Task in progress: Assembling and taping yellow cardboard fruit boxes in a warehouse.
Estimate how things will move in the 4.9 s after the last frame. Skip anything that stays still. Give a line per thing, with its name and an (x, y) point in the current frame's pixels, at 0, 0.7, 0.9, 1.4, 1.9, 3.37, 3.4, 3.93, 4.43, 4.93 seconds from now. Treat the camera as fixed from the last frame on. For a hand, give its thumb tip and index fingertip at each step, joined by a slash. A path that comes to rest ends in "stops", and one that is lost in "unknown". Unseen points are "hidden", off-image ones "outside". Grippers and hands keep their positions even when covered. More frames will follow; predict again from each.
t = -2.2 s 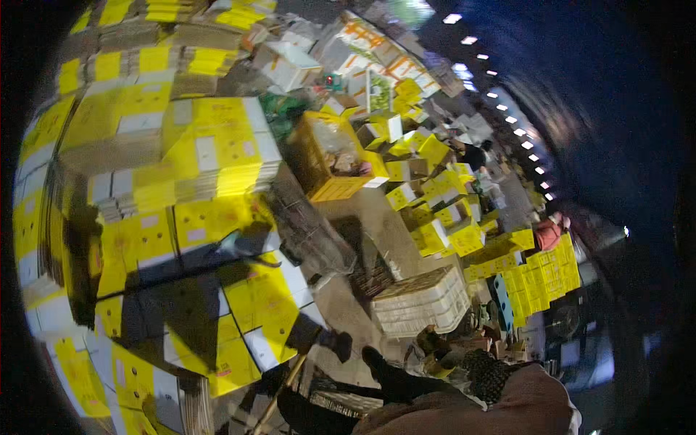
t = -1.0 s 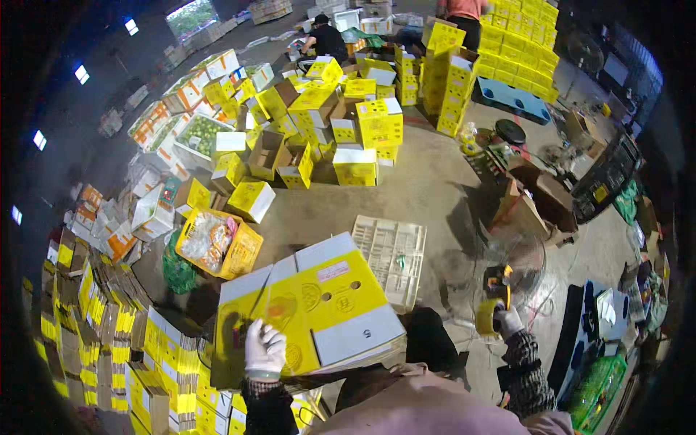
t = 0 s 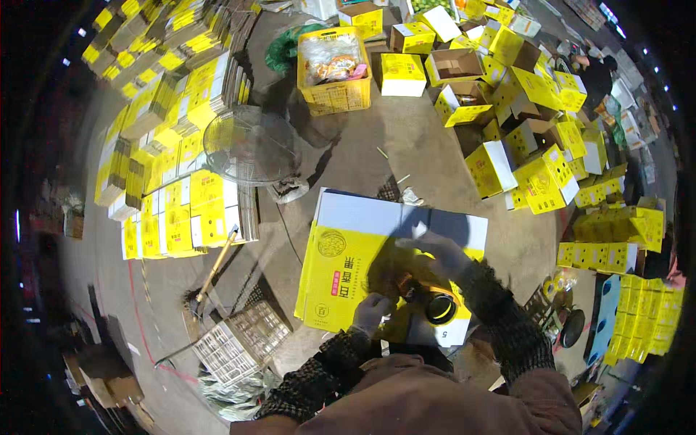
orange tape dispenser: (426, 299) (430, 297) (434, 301) (421, 300) (403, 276) (424, 281) (418, 279) (541, 294) (448, 312) (408, 335)
yellow cardboard fruit box: hidden hidden hidden hidden hidden (380, 278) (375, 279) (408, 286) (426, 294) (419, 292)
left hand: (388, 299)/(389, 301) (398, 294)/(398, 288) (398, 293)/(401, 288) (381, 302)/(384, 300) (368, 204)/(369, 195) (372, 302)/(376, 256) (371, 311)/(377, 264) (329, 253)/(302, 216) (378, 292)/(378, 272) (334, 259)/(335, 253)
right hand: (412, 254)/(407, 240) (409, 265)/(406, 259) (408, 265)/(407, 258) (462, 183)/(465, 172) (414, 292)/(410, 278) (445, 314)/(444, 284) (437, 309)/(436, 278) (509, 310)/(503, 279) (459, 315)/(455, 296) (438, 353)/(419, 323)

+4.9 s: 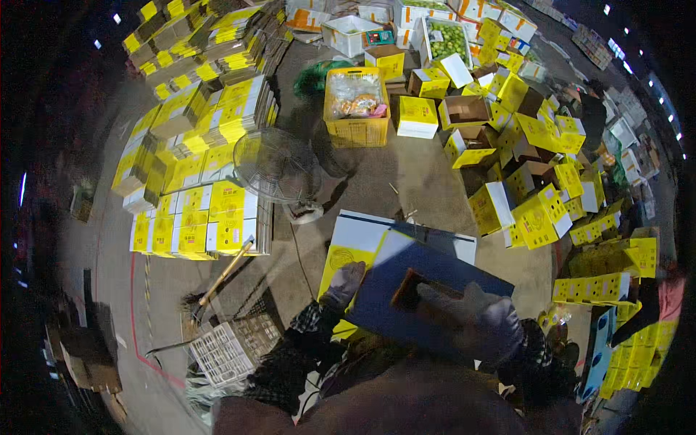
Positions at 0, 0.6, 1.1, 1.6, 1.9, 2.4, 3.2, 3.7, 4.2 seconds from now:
orange tape dispenser: (426, 299) (511, 335) (572, 274) (479, 332) (491, 322) (494, 344) (555, 261) (464, 277) (435, 294)
yellow cardboard fruit box: (426, 299) (410, 298) (537, 112) (554, 101) hidden hidden hidden hidden hidden
yellow cardboard fruit box: hidden hidden hidden hidden (412, 301) (443, 302) (427, 280) (432, 289) (428, 292)
left hand: (358, 262)/(358, 259) (368, 260)/(358, 246) (521, 165)/(508, 130) (363, 241)/(360, 225) (375, 287)/(385, 272) (376, 276)/(373, 246) (373, 222)/(355, 202) (423, 254)/(418, 237) (367, 252)/(364, 256)
right hand: (448, 318)/(435, 286) (520, 341)/(516, 324) (555, 296)/(571, 283) (472, 344)/(479, 328) (492, 333)/(522, 295) (501, 339)/(512, 314) (521, 280)/(511, 274) (474, 282)/(471, 269) (453, 320)/(447, 279)

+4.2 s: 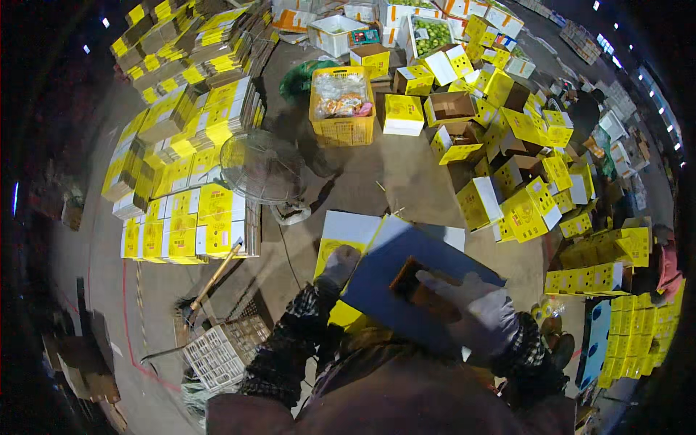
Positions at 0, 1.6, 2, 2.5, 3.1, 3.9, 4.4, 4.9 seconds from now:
orange tape dispenser: (424, 289) (462, 328) (483, 301) (472, 312) (564, 272) (457, 272) (430, 293) (499, 330)
yellow cardboard fruit box: (419, 288) (565, 81) hidden hidden hidden hidden hidden hidden
yellow cardboard fruit box: hidden hidden (409, 311) (448, 260) (451, 282) (427, 288) (423, 291) (413, 293)
left hand: (357, 250)/(354, 254) (352, 244)/(349, 230) (350, 297)/(352, 285) (378, 225)/(378, 202) (412, 269)/(418, 231) (414, 255)/(418, 257) (361, 255)/(357, 252) (345, 234)/(357, 238)
right hand: (443, 314)/(435, 273) (461, 336)/(463, 321) (485, 314)/(503, 283) (486, 327)/(487, 296) (537, 269)/(524, 254) (469, 282)/(465, 268) (442, 319)/(433, 282) (515, 341)/(507, 321)

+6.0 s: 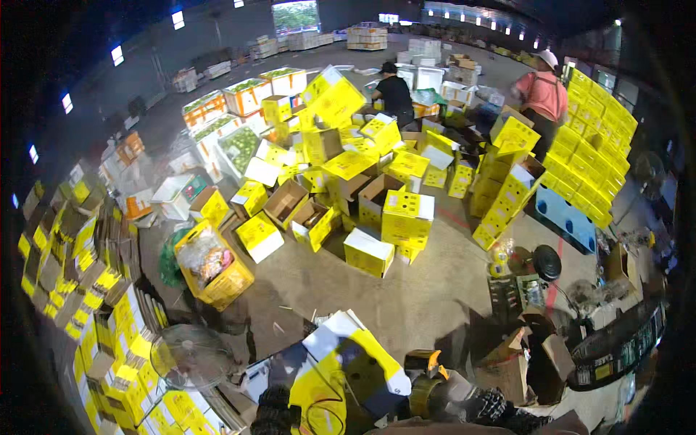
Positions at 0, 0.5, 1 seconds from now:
orange tape dispenser: (426, 381) (361, 380) (367, 404)
yellow cardboard fruit box: hidden (355, 387) (375, 373)
left hand: (299, 370)/(285, 362) (312, 410)/(306, 384) (354, 395)/(353, 373)
right hand: (433, 389)/(427, 377) (381, 383)/(376, 351) (379, 401)/(365, 373)

